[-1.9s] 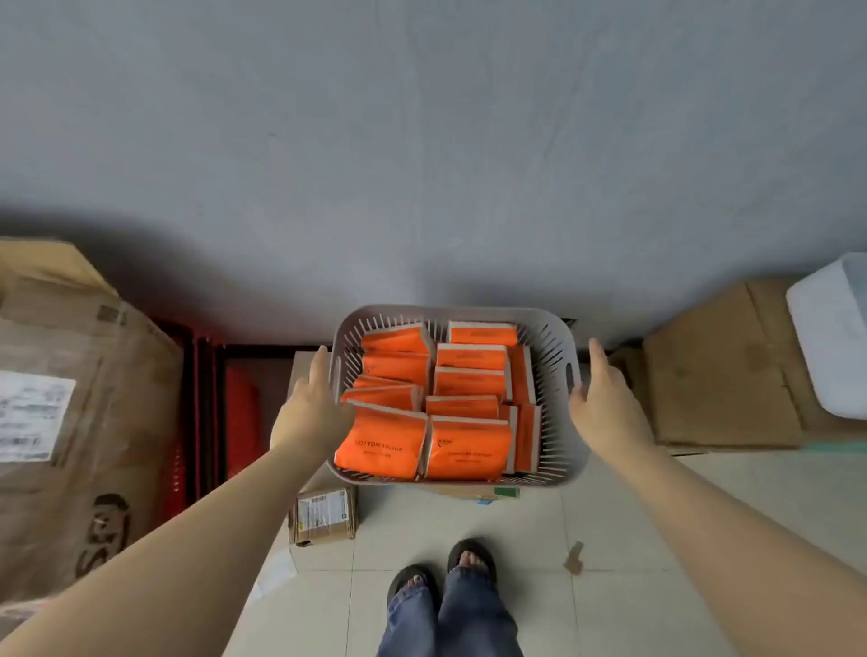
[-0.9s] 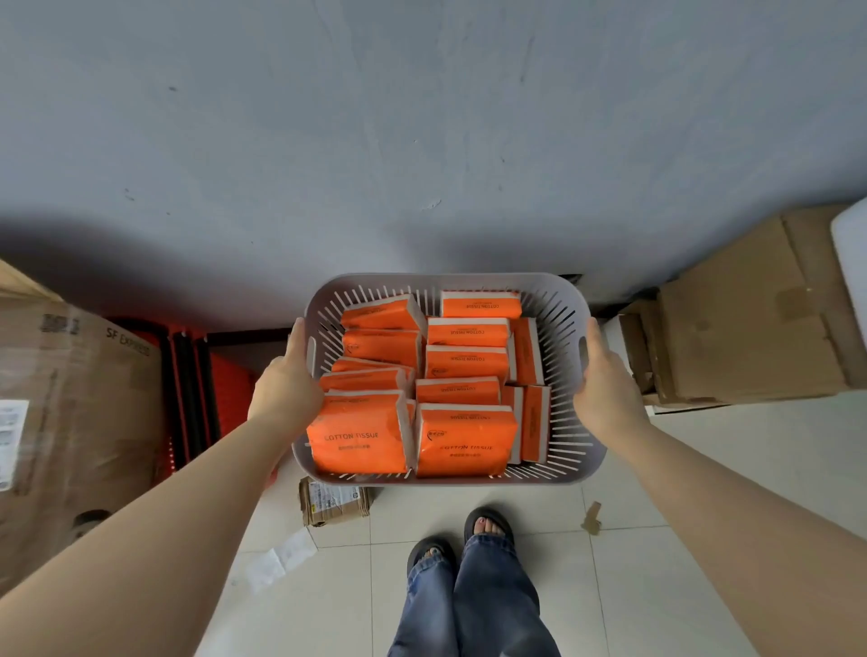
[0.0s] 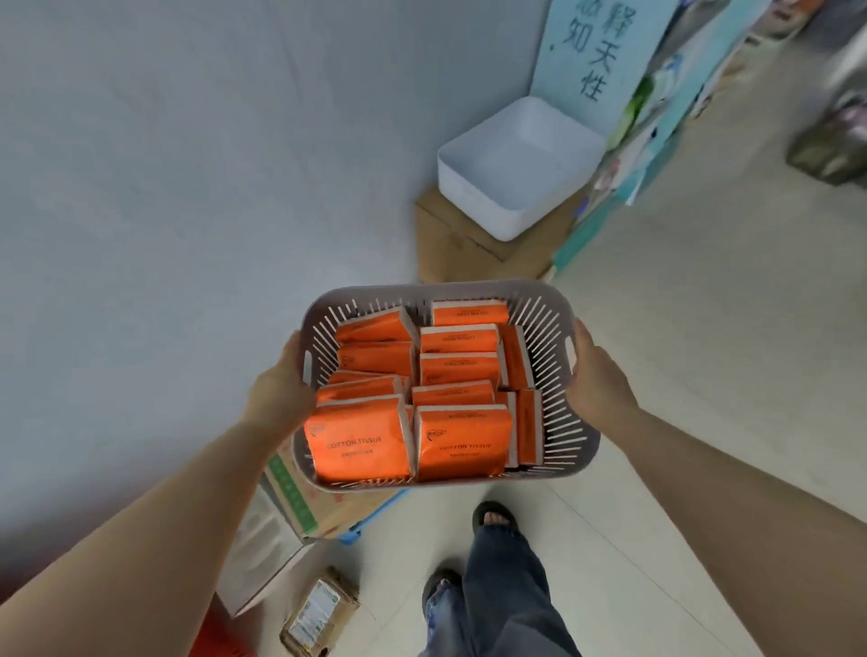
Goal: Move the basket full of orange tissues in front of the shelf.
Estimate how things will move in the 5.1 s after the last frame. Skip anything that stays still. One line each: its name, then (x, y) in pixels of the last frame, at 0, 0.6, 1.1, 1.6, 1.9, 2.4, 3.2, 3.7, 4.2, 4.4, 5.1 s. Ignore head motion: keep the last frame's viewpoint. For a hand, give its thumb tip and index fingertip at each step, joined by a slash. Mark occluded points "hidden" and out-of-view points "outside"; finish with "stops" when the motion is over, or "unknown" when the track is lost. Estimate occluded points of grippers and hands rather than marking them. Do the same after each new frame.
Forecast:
gray slotted plastic basket: (444, 385) (729, 437) outside outside outside outside outside outside outside outside outside
left hand: (305, 382)/(302, 330) (622, 360)/(621, 294) (840, 341)/outside outside outside outside outside outside outside outside outside
right hand: (551, 365)/(572, 313) outside outside outside outside outside outside outside outside outside outside

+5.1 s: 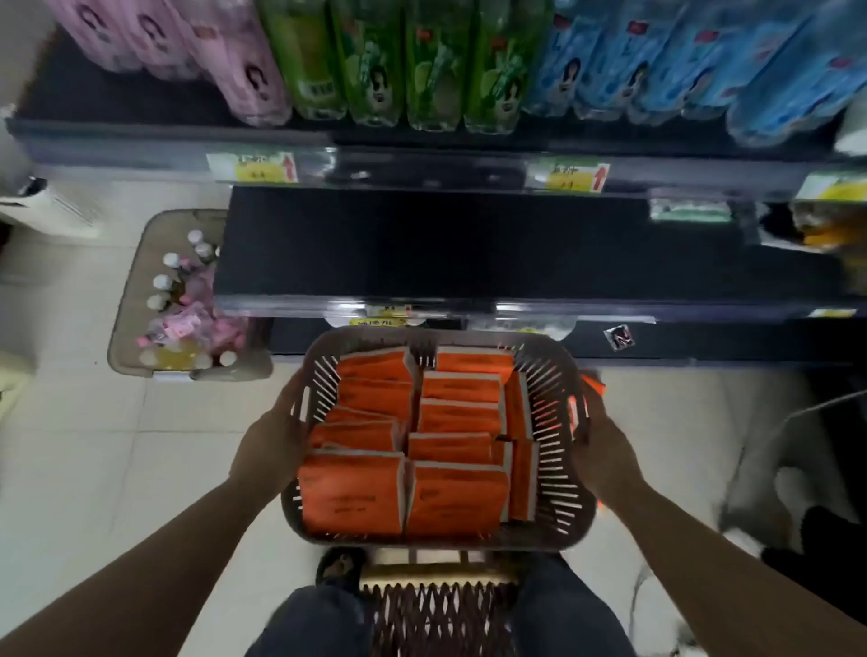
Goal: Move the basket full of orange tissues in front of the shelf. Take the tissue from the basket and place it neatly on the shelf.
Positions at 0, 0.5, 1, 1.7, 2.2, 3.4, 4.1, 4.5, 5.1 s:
gray slotted plastic basket: (440, 439) (454, 403) (434, 400) (428, 405) (429, 409) (426, 424) stops
orange tissue pack: (352, 493) (352, 493) (352, 493) (352, 493) (352, 493) (352, 493) (390, 443) (386, 435) (389, 376)
orange tissue pack: (458, 500) (458, 500) (458, 500) (458, 500) (458, 500) (458, 500) (438, 443) (438, 440) (411, 405)
left hand: (314, 422)/(308, 363) (367, 408)/(360, 367) (369, 403)/(363, 370) (369, 404)/(365, 376) (373, 404)/(363, 375) (393, 420)/(394, 418) (380, 439)/(382, 428) (376, 430)/(380, 418) (385, 374)/(381, 368)
right hand: (560, 421)/(571, 373) (523, 406)/(531, 368) (491, 398)/(499, 376) (482, 403)/(493, 379) (483, 403)/(494, 381) (447, 427)/(439, 418) (451, 437)/(448, 424) (450, 435)/(446, 425) (422, 398)/(420, 388)

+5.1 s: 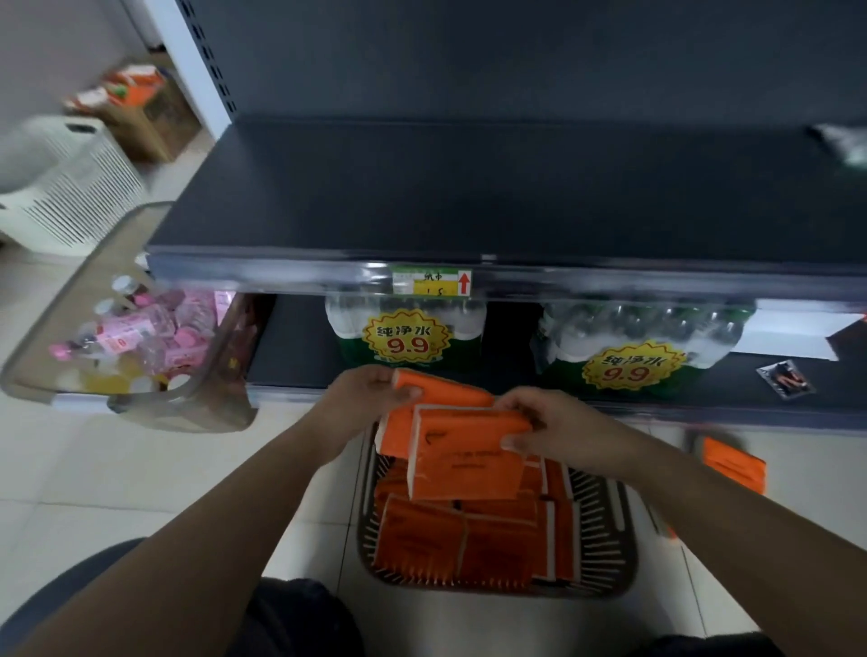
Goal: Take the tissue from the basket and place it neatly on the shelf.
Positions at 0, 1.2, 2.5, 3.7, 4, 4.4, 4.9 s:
orange tissue pack: (427, 400) (302, 85) (297, 65) stops
orange tissue pack: (469, 454) (325, 155) (305, 115) (303, 114) (297, 109) stops
left hand: (420, 393)/(412, 386) (296, 127)/(294, 95) (278, 111)/(287, 96) (284, 114)/(242, 70) (294, 104)/(251, 31) (327, 120)/(296, 53) (382, 228)/(355, 158)
right hand: (492, 440)/(487, 419) (350, 112)/(354, 107) (325, 105)/(334, 84) (323, 87)/(355, 63) (326, 95)/(347, 55) (343, 120)/(362, 68) (388, 220)/(405, 150)

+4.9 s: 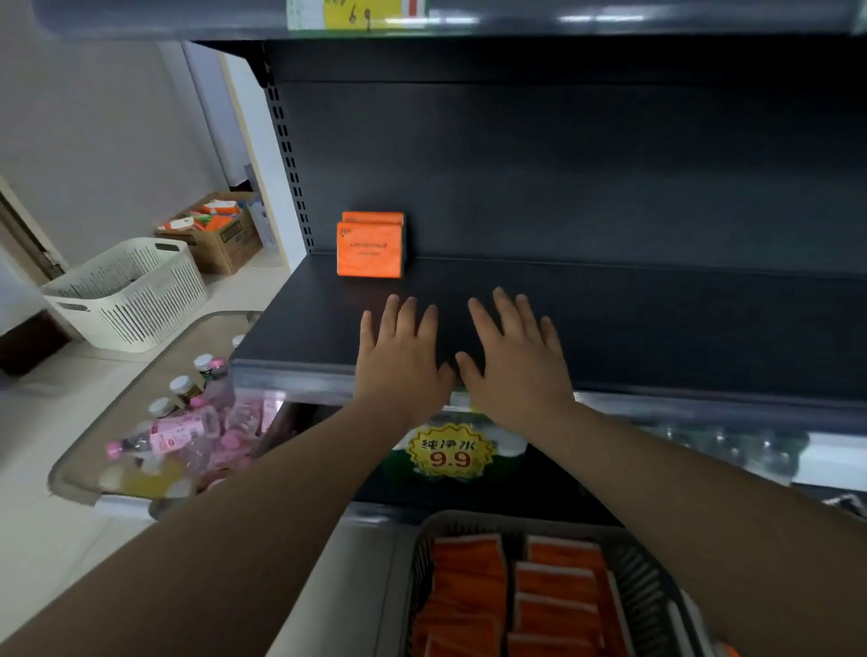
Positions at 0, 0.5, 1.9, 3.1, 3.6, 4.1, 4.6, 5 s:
orange tissue pack: (458, 637) (458, 637) outside outside (487, 601) (449, 529) (392, 404) (359, 305)
orange tissue pack: hidden outside (472, 651) (461, 613) (492, 535) (461, 465) (406, 345) (374, 260)
left hand: (450, 356)/(430, 297) (473, 499)/(455, 423) outside/(457, 624) outside/(429, 642) (453, 594)/(452, 556) (417, 493)/(413, 467) (370, 368)/(355, 347) (342, 283)/(329, 264)
right hand: (459, 350)/(475, 292) (508, 490)/(524, 420) outside/(480, 624) (499, 637)/(489, 626) (519, 540)/(509, 529) (490, 485)/(480, 467) (452, 362)/(451, 355) (425, 269)/(406, 275)

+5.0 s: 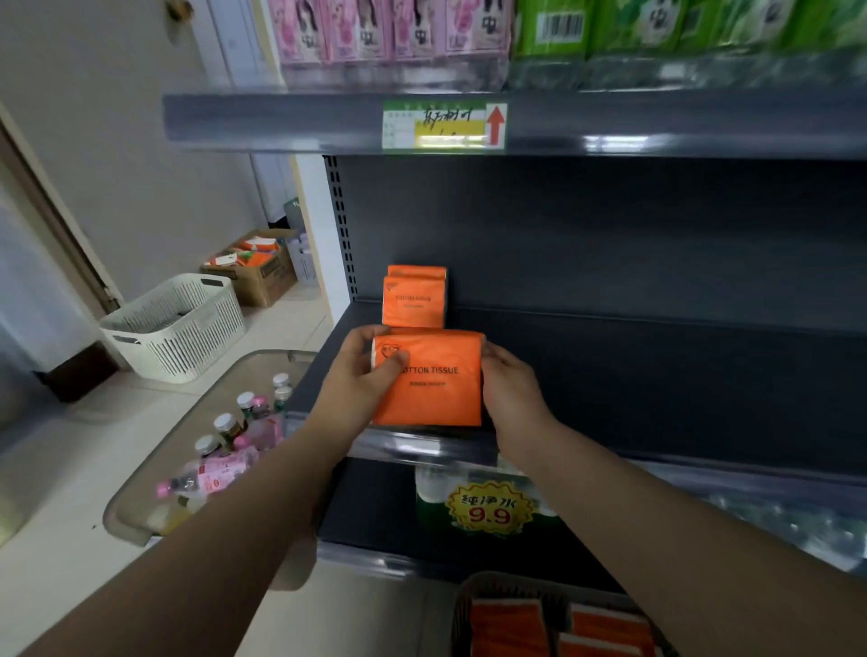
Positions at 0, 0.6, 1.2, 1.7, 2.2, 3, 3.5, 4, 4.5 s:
orange tissue pack: (427, 379) (406, 329) (412, 323) (410, 333) stops
orange tissue pack: (436, 332) (410, 294) stops
left hand: (403, 349)/(392, 332) (386, 301)/(386, 297) (394, 300)/(394, 290) (386, 312)/(390, 300) (383, 319)/(387, 305) (401, 336)/(383, 290) (473, 385)/(462, 325) (549, 530)/(543, 455) outside/(535, 596)
right hand: (480, 338)/(461, 340) (425, 307)/(425, 301) (426, 329)/(426, 294) (424, 334)/(440, 302) (422, 335)/(439, 305) (442, 332)/(465, 289) (500, 392)/(512, 330) (587, 551)/(586, 470) outside/(598, 652)

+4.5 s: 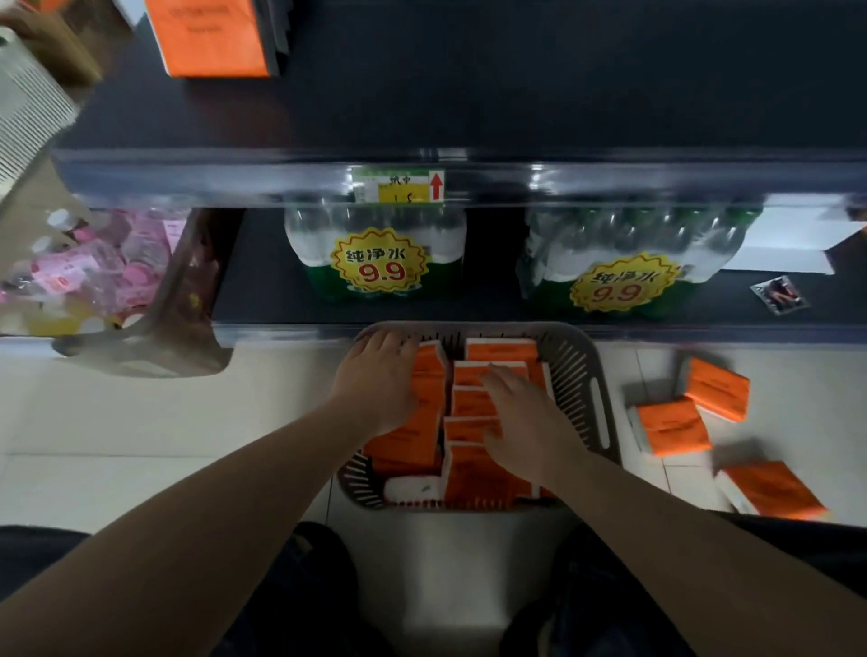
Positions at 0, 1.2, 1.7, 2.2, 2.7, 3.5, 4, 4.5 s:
orange tissue pack: (405, 436) (408, 445) (402, 417) (345, 353) (222, 236) outside outside outside
orange tissue pack: (485, 474) (482, 473) (476, 448) (406, 377) (297, 260) (121, 55) outside (132, 29)
left hand: (414, 388)/(419, 330) (391, 429)/(393, 416) (388, 404)/(390, 398) (347, 336)/(349, 321) (246, 201)/(263, 207) outside/(155, 35) outside (146, 21)/(154, 9)
right hand: (478, 424)/(474, 364) (510, 474)/(496, 450) (502, 438)/(486, 422) (432, 352)/(419, 334) (351, 223)/(354, 198) (223, 42)/(254, 53) outside (190, 47)/outside

